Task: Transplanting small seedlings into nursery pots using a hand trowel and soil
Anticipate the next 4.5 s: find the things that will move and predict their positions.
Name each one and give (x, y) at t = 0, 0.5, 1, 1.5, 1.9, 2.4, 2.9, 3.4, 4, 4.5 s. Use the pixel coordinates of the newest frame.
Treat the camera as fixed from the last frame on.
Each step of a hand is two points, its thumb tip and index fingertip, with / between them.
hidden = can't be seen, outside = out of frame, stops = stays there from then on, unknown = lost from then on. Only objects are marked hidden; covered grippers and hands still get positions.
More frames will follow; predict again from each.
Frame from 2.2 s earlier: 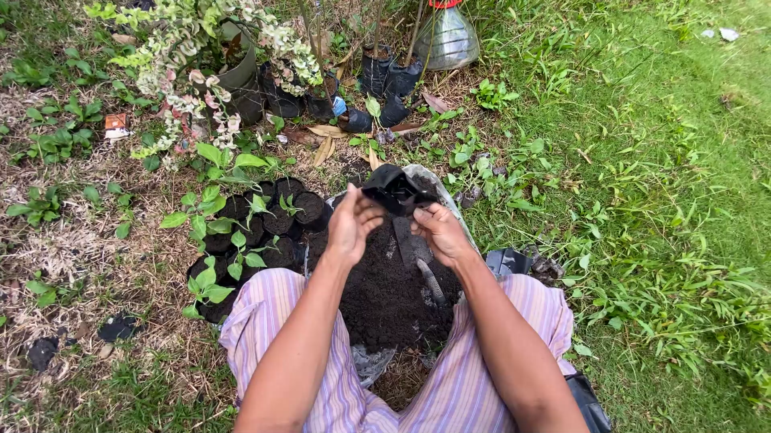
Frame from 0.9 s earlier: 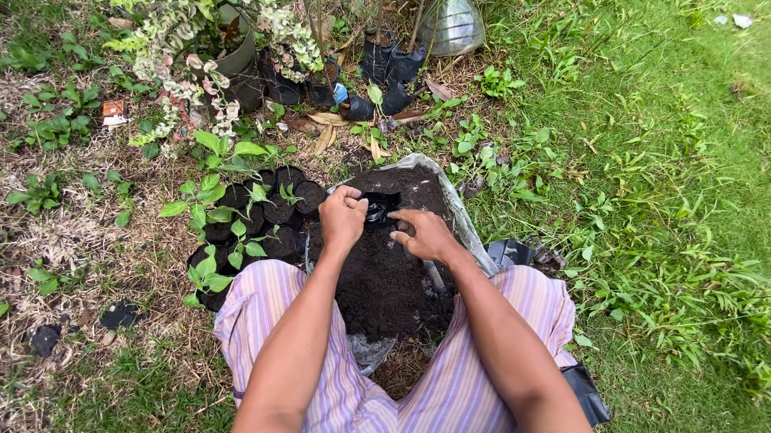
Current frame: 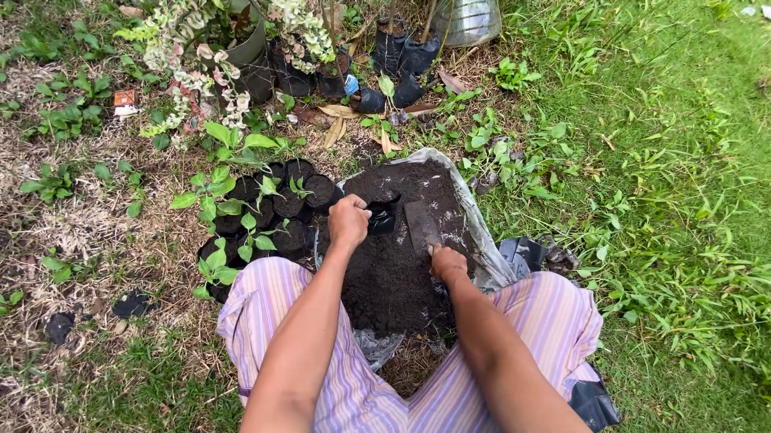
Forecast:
black plastic nursery bag: (381, 216) (381, 216) (353, 191) (345, 188) (348, 188) (352, 191) (358, 191) (351, 189) stops
metal hand trowel: (424, 233) (423, 230) (403, 218) (346, 254) (345, 252) (376, 245) (408, 238) (359, 240) (340, 244) (368, 232)
left hand: (368, 212)/(363, 208) (368, 211)/(364, 207) (338, 190)/(332, 188) (329, 185)/(325, 184) (333, 187)/(327, 185) (335, 187)/(331, 186) (342, 186)/(338, 185) (335, 185)/(329, 184) stops
right hand: (431, 266)/(439, 250) (437, 256)/(448, 245) (435, 241)/(438, 225) (377, 259)/(380, 243) (383, 258)/(380, 249) (408, 247)/(408, 238) (432, 252)/(439, 241) (391, 249)/(393, 234) (366, 251)/(370, 241) (397, 234)/(405, 224)

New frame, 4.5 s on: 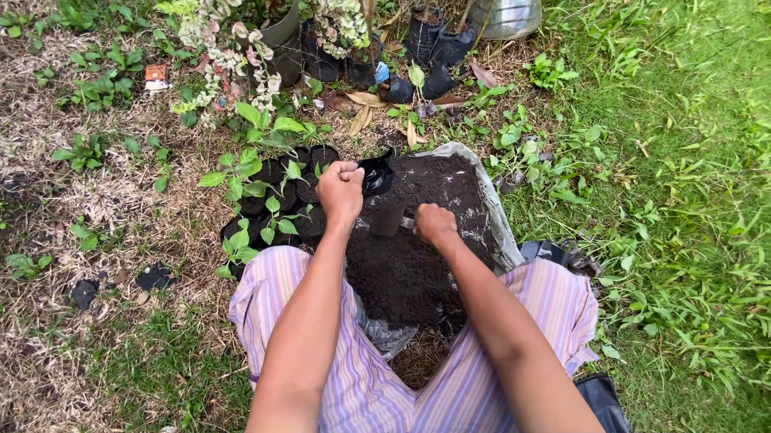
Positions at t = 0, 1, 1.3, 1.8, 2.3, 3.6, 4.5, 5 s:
metal hand trowel: (390, 221) (402, 203) (402, 210) (435, 219) (384, 235) (418, 239) (378, 233) (371, 239)
right hand: (417, 226)/(425, 216) (423, 221)/(427, 206) (428, 227)/(428, 214) (466, 228)/(464, 217) (419, 243)/(416, 226) (451, 232)/(458, 224) (408, 242)/(408, 228) (399, 243)/(399, 232)

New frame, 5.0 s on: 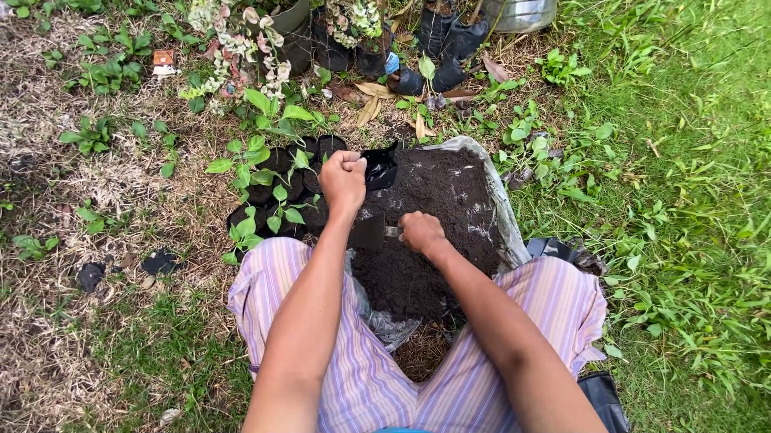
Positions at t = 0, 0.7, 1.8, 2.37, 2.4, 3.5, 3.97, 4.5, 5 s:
metal hand trowel: (373, 232) (426, 227) (375, 261) (401, 249) (405, 248) (395, 235) (422, 233) (398, 274) (398, 275)
right hand: (402, 237)/(402, 226) (461, 227)/(469, 213) (404, 259)/(402, 246) (436, 236)/(437, 229) (439, 235)/(439, 229) (424, 242)/(424, 228) (451, 235)/(451, 222) (431, 261)/(422, 252) (423, 263)/(419, 252)

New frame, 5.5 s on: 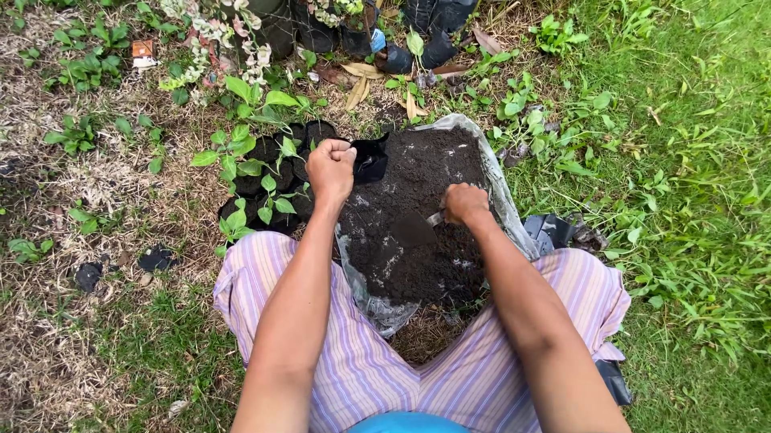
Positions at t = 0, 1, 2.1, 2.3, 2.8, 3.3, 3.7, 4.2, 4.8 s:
black plastic nursery bag: (369, 160) (373, 166) (377, 219) (379, 223) stops
metal hand trowel: (418, 227) (415, 224) (416, 200) (410, 205) (431, 201) (465, 201) (456, 214) (463, 225) (427, 205)
left hand: (353, 150)/(348, 149) (357, 157)/(352, 154) (360, 211)/(361, 211) (360, 212)/(363, 209) (366, 211)/(364, 206) (371, 211)/(369, 205) (367, 213)/(365, 208) (369, 211)/(367, 206) (372, 208)/(368, 204)
right hand: (452, 211)/(456, 197) (447, 219)/(447, 207) (456, 219)/(456, 208) (448, 223)/(447, 215) (465, 220)/(462, 212) (494, 214)/(497, 211) (482, 229)/(486, 232) (477, 233)/(496, 246) (454, 222)/(461, 228)

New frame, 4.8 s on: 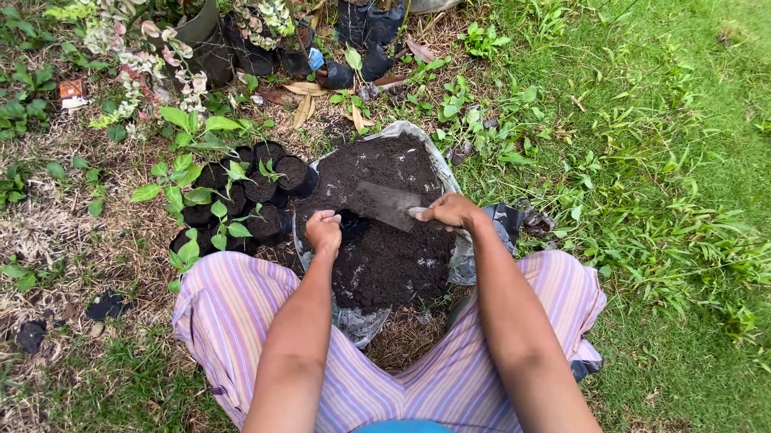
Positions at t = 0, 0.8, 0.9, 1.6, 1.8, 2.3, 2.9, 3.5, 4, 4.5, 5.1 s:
metal hand trowel: (390, 206) (374, 203) (373, 206) (384, 188) (427, 175) (450, 193) (437, 208) (436, 219) (425, 210) (379, 214) (367, 205)
left hand: (339, 216)/(334, 213) (336, 217)/(334, 215) (334, 217)/(332, 215) (326, 220)/(327, 218) (329, 220)/(329, 219) (344, 221)/(330, 213) (335, 226)/(329, 217) (336, 224)/(333, 218) (332, 222)/(334, 217) (326, 212)/(334, 217) (317, 213)/(320, 218)
right hand: (418, 218)/(426, 223) (402, 219)/(413, 203) (404, 222)/(411, 202) (414, 210)/(415, 196) (443, 199)/(458, 187) (475, 216)/(480, 208) (457, 224)/(467, 219) (450, 226)/(462, 231) (453, 220)/(457, 219) (411, 222)/(413, 213) (407, 218)/(401, 202)

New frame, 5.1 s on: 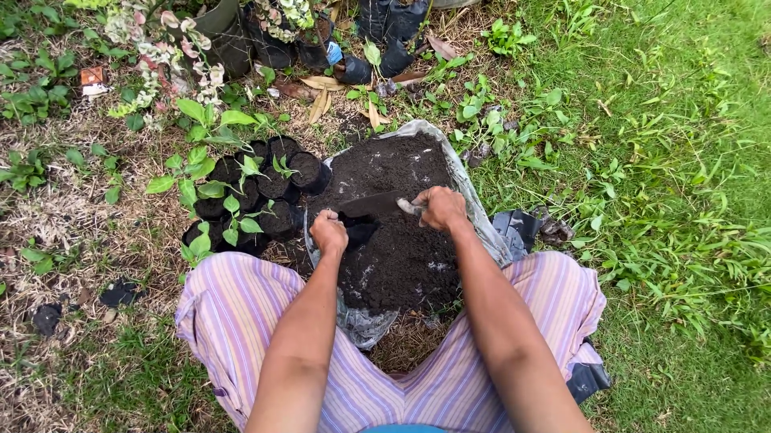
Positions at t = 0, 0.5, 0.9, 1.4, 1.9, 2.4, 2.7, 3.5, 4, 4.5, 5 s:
metal hand trowel: (379, 206) (444, 176) (458, 184) (451, 203) (448, 213) (451, 215) (443, 209) (392, 216) (385, 208) (396, 188) (444, 171)
left hand: (329, 211)/(332, 216) (345, 225)/(346, 218) (346, 223)/(347, 215) (348, 221)/(347, 213) (348, 224)/(348, 215) (347, 226)/(348, 217) (346, 225)/(347, 214) (349, 229)/(349, 215) (349, 227)/(346, 214) (347, 228)/(345, 215) (351, 223)/(345, 213)
right hand: (419, 221)/(414, 204) (459, 205)/(469, 186) (466, 214)/(479, 200) (468, 228)/(473, 217) (467, 222)/(479, 221) (466, 226)/(481, 232) (468, 222)/(477, 222) (424, 224)/(433, 214) (425, 221)/(414, 206) (427, 211)/(429, 194) (471, 201)/(467, 182)

